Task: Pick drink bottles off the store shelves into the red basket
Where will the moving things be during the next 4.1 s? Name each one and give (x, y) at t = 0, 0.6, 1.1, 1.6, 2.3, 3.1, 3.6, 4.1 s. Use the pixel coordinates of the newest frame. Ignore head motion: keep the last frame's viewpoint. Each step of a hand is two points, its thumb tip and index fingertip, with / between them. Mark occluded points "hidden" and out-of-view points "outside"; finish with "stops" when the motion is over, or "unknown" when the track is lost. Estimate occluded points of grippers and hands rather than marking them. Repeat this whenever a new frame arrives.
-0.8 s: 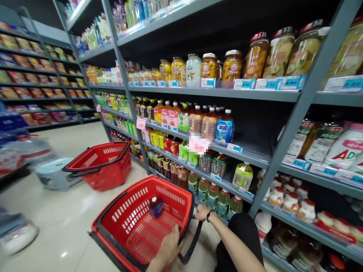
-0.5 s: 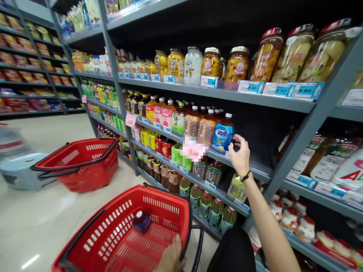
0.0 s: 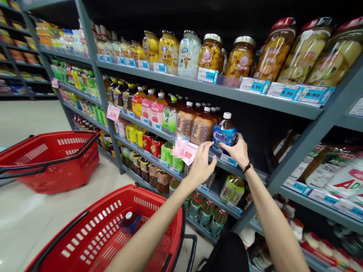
blue-label iced tea bottle: (225, 135) (221, 191) (193, 223) (191, 234) (190, 216) (195, 220) (186, 209) (171, 224)
left hand: (215, 156)/(215, 143) (222, 232)/(204, 165) outside/(183, 201) (159, 257)/(187, 211) (186, 248)/(183, 204) outside/(166, 220) (184, 247)/(173, 205) (147, 230)/(185, 235)
right hand: (220, 143)/(231, 135) (222, 219)/(234, 176) (183, 251)/(216, 193) (194, 232)/(212, 192) (196, 221)/(216, 186) (208, 206)/(202, 190) (180, 229)/(208, 189) (176, 228)/(190, 193)

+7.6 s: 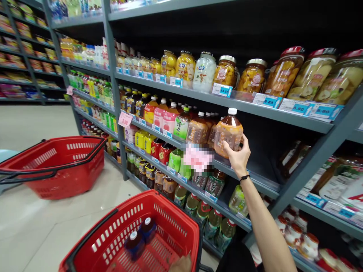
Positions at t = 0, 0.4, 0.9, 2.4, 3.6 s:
orange-label tea bottle: (228, 134) (229, 192) (189, 259) (179, 250) (160, 245)
right hand: (224, 143)/(239, 134) (218, 203)/(245, 181) outside/(216, 241) outside/(204, 246) outside/(180, 228)

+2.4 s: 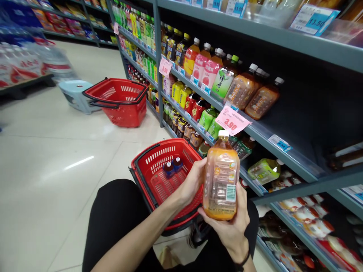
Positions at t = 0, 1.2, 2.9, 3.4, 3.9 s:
orange-label tea bottle: (221, 178) (194, 174) hidden (158, 173) (158, 173)
left hand: (208, 157)/(225, 159) (198, 175)/(193, 158) unknown
right hand: (202, 207)/(238, 185) (188, 190)/(205, 170) (223, 151)/(218, 152) (260, 95)/(272, 94) unknown

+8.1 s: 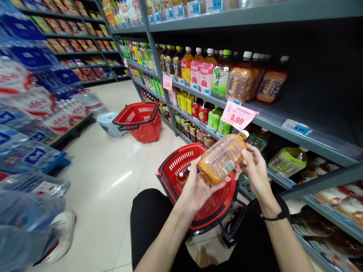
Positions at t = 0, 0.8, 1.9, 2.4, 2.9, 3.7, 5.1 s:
orange-label tea bottle: (223, 159) (209, 178) (203, 172) (201, 171) (201, 172) stops
orange-label tea bottle: (272, 82) (272, 82) (272, 82) (269, 82) (274, 87) (244, 156) (246, 178)
left hand: (200, 155)/(215, 157) (209, 183)/(207, 171) (203, 174)/(201, 170) (200, 178)/(200, 179) (202, 175)/(204, 174) (250, 187)/(218, 141) (248, 194)/(219, 171)
right hand: (241, 150)/(243, 144) (219, 173)/(219, 158) (232, 167)/(229, 167) (276, 72)/(280, 67) (272, 85)/(276, 85) (232, 162)/(258, 145) (240, 188)/(258, 154)

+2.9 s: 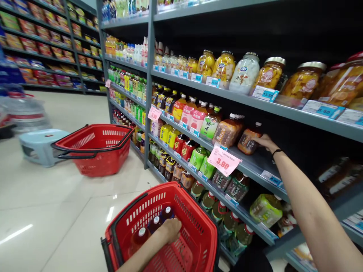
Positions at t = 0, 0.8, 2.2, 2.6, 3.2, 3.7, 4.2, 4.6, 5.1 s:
orange-label tea bottle: (250, 139) (238, 212) (247, 247) (245, 247) (244, 247) (238, 243) (227, 238) (228, 241) (229, 242)
left hand: (179, 234)/(180, 231) (249, 257)/(216, 197) outside/(229, 249) (249, 271)/(226, 248) outside/(225, 246) (242, 269)/(220, 243) outside/(216, 213) outside/(216, 226) outside/(217, 227)
right hand: (249, 138)/(252, 138) (234, 227)/(255, 204) (250, 270)/(261, 218) (247, 268)/(256, 220) (252, 268)/(254, 220) outside/(250, 211) (252, 248)/(238, 198) (254, 260)/(243, 200) (254, 265)/(243, 200)

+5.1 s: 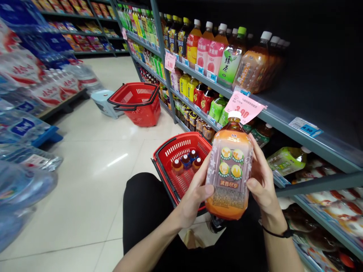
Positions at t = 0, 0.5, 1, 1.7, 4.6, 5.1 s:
orange-label tea bottle: (230, 168) (230, 167) (231, 169) (228, 164) (254, 186) (230, 166)
left hand: (212, 182)/(220, 157) (219, 175)/(226, 149) (219, 180)/(225, 151) (211, 177)/(222, 153) (231, 214)/(236, 224) (226, 178)/(213, 142)
right hand: (246, 181)/(250, 136) (250, 172)/(246, 136) (250, 175)/(249, 137) (241, 175)/(252, 136) unknown

